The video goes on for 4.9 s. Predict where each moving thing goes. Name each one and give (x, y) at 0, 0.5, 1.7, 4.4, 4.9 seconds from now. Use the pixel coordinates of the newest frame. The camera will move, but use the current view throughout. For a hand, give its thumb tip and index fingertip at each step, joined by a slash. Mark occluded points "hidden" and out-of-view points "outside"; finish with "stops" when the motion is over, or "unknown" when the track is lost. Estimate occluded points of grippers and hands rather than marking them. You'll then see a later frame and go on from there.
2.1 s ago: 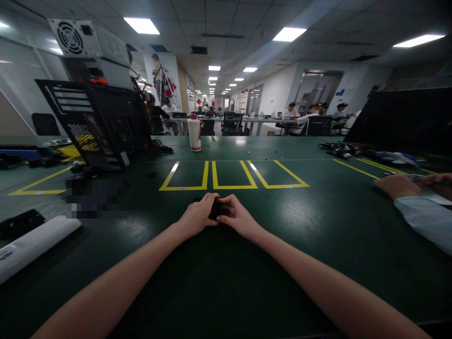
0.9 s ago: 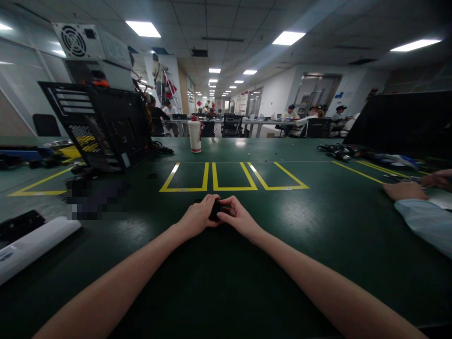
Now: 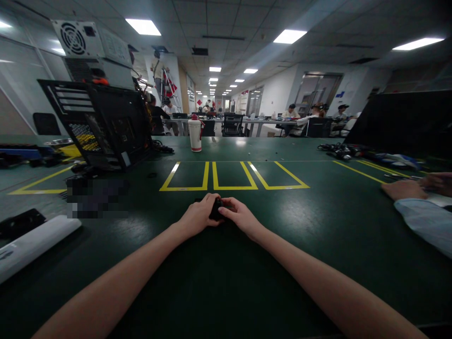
small black plastic device: (215, 209) (216, 209) (215, 205) hidden (203, 196)
right hand: (221, 210)/(220, 202) (221, 208)/(221, 201) (227, 206)/(229, 197) (252, 273)/(241, 262) (218, 201)/(218, 197)

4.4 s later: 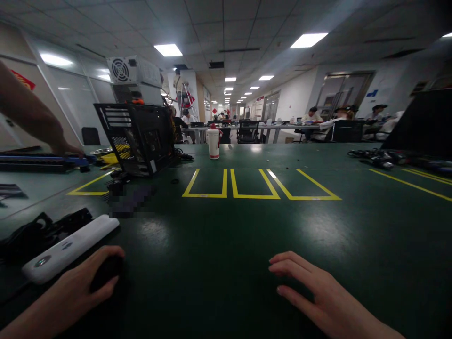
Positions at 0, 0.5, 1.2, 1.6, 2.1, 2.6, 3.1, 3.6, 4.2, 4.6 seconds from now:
small black plastic device: hidden (225, 204) (239, 213) stops
right hand: (283, 290)/(270, 276) (241, 209)/(240, 206) (243, 213)/(241, 203) (243, 216)/(242, 206) (244, 213)/(243, 206) (245, 214)/(243, 208) (244, 217)/(243, 209) (244, 216)/(243, 207) (243, 217)/(243, 208) (245, 214)/(243, 206)

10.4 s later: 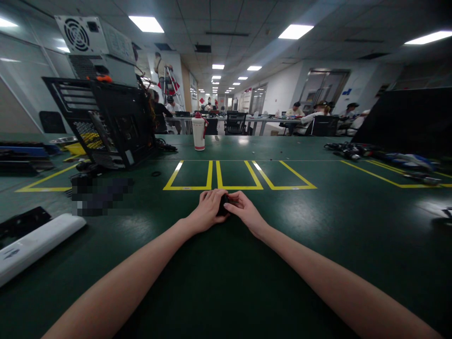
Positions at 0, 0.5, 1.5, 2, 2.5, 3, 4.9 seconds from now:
right hand: (226, 206)/(227, 198) (226, 207)/(226, 198) (227, 205)/(227, 198) (228, 204)/(226, 197) (223, 212)/(225, 200) (227, 209)/(227, 196) (260, 270)/(257, 241)

